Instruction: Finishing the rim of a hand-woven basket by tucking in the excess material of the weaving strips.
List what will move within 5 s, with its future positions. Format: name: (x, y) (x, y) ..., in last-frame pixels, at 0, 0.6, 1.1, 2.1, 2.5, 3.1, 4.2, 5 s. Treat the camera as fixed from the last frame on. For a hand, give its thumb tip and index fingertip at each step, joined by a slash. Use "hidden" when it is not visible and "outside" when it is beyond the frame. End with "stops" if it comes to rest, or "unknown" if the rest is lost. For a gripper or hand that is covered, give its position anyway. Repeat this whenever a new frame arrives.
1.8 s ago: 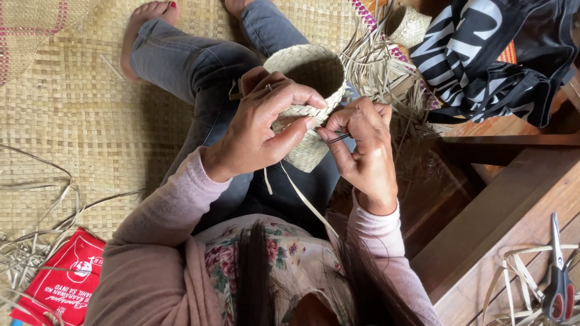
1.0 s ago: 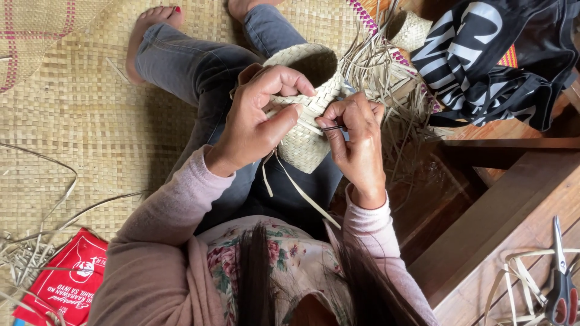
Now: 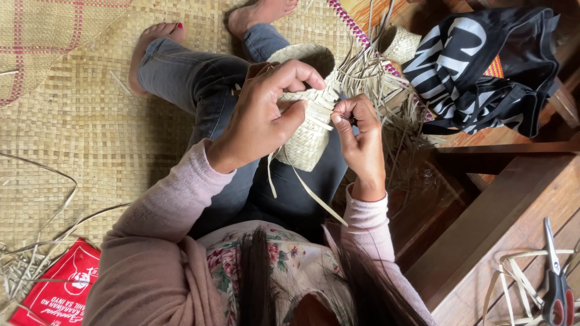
small black-handled metal weaving tool: (350, 121) hidden hidden (347, 122) hidden hidden (321, 140) hidden
left hand: (298, 106)/(318, 89) (297, 105)/(326, 68) (304, 104)/(330, 64) (326, 130)/(328, 129) (305, 112)/(319, 112) (310, 116)/(312, 114) (309, 140)/(307, 130) (309, 129)/(307, 124)
right hand: (333, 116)/(336, 118) (434, 134)/(438, 107) (332, 126)/(325, 110) (322, 117)/(320, 109) (320, 122)/(323, 116) (317, 120)/(329, 97) (317, 122)/(319, 119) (314, 119)/(338, 116)

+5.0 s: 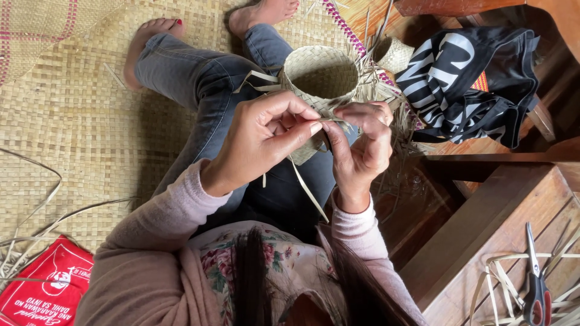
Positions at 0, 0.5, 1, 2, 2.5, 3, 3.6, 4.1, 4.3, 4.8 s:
woven straw basket with loose rim strips: (317, 101) (316, 101) (315, 102) (334, 96) (341, 96) (326, 100) (312, 101) stops
small black-handled metal weaving tool: hidden hidden hidden hidden hidden hidden (344, 132) (333, 140) (329, 143) (321, 150)
left hand: (316, 130)/(315, 125) (310, 129)/(318, 118) (306, 121)/(308, 116) (316, 112)/(326, 103) (317, 123)/(330, 116) (328, 118)/(333, 115) (298, 109)/(305, 109) stops
right hand: (320, 120)/(345, 118) (315, 126)/(322, 122) (314, 121)/(326, 114) (328, 122)/(337, 111) (339, 121)/(339, 116) (330, 127)/(328, 117) (324, 106)/(324, 93) (325, 116)/(346, 106) (308, 134)/(326, 130) (317, 128)/(325, 135)

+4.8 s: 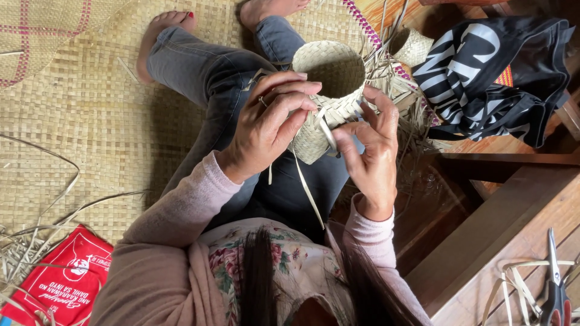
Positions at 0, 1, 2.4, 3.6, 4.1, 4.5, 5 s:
small black-handled metal weaving tool: (333, 149) (331, 139) (338, 125) (359, 131) (369, 130) (356, 130) (348, 125)
left hand: (312, 107)/(316, 105) (309, 108)/(308, 107) (313, 99)/(318, 98) (317, 102)/(319, 94) (316, 109)/(316, 115) (314, 112)/(324, 117) (316, 114)/(326, 104)
right hand: (330, 126)/(338, 134) (331, 123)/(343, 125) (335, 126)/(348, 126) (325, 123)/(339, 109) (340, 119)/(349, 117) (322, 120)/(338, 120) (324, 117)/(332, 123)

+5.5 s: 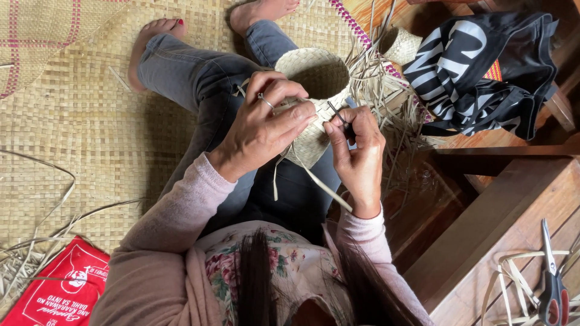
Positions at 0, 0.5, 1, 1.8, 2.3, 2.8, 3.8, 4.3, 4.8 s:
small black-handled metal weaving tool: (344, 124) (354, 129) (349, 130) (344, 124) (349, 127) (347, 125) (351, 119) (357, 117) (356, 117)
left hand: (312, 112)/(316, 110) (308, 112)/(312, 110) (313, 116)/(312, 113) (313, 111)/(316, 96) (306, 105)/(315, 96) (309, 107)/(306, 102) (311, 98)/(305, 103) (317, 98)/(313, 104) (317, 96)/(314, 103)
right hand: (326, 121)/(332, 127) (326, 130)/(331, 126) (314, 130)/(322, 126) (321, 124)/(326, 128) (323, 125)/(328, 129) (322, 123)/(328, 127) (333, 120)/(336, 120) (338, 119)/(340, 113) (338, 118)/(338, 115)

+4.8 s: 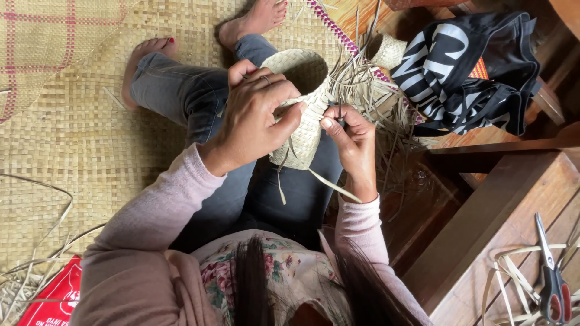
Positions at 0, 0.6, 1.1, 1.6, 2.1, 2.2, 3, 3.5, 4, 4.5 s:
small black-handled metal weaving tool: (341, 120) (336, 124) (325, 120) (314, 116) (314, 119) (313, 119) (318, 125) (321, 129) (316, 131) (302, 122)
left hand: (299, 102)/(296, 108) (299, 114)/(301, 106) (289, 95)/(292, 101) (300, 101)/(313, 91) (305, 104)/(314, 102) (303, 106)/(312, 100) (299, 131)/(307, 126) (275, 115)/(282, 111) (273, 114)/(270, 117) (274, 118)/(274, 108)
right hand: (323, 122)/(323, 119) (311, 125)/(319, 126) (347, 113)/(346, 107) (324, 138)/(319, 117) (327, 137)/(317, 120) (326, 138)/(315, 121) (311, 129)/(307, 124) (309, 123)/(305, 118) (304, 124)/(300, 120) (303, 124)/(298, 124)

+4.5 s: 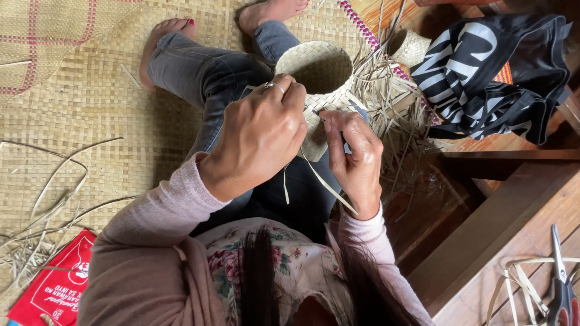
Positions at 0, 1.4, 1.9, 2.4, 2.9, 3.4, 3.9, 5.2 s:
woven straw basket with loose rim strips: (313, 100) (319, 101) (321, 101) (320, 102) (328, 106) (321, 106) stops
small black-handled metal weaving tool: (324, 117) (350, 121) (349, 121) (369, 133) (354, 139) (362, 138) (357, 140) (353, 132)
left hand: (294, 110)/(296, 100) (310, 101)/(311, 97) (308, 96)/(314, 97) (310, 103)/(314, 108) (326, 127)/(337, 122) (325, 115)/(332, 108) (332, 128)/(335, 116) (318, 115)/(329, 92)
right hand: (325, 118)/(320, 118) (328, 126)/(351, 85) (328, 125)/(351, 86) (345, 122)/(366, 122) (337, 131)/(341, 127) (342, 127)/(346, 132) (322, 132)/(329, 135) (329, 130)/(330, 135)

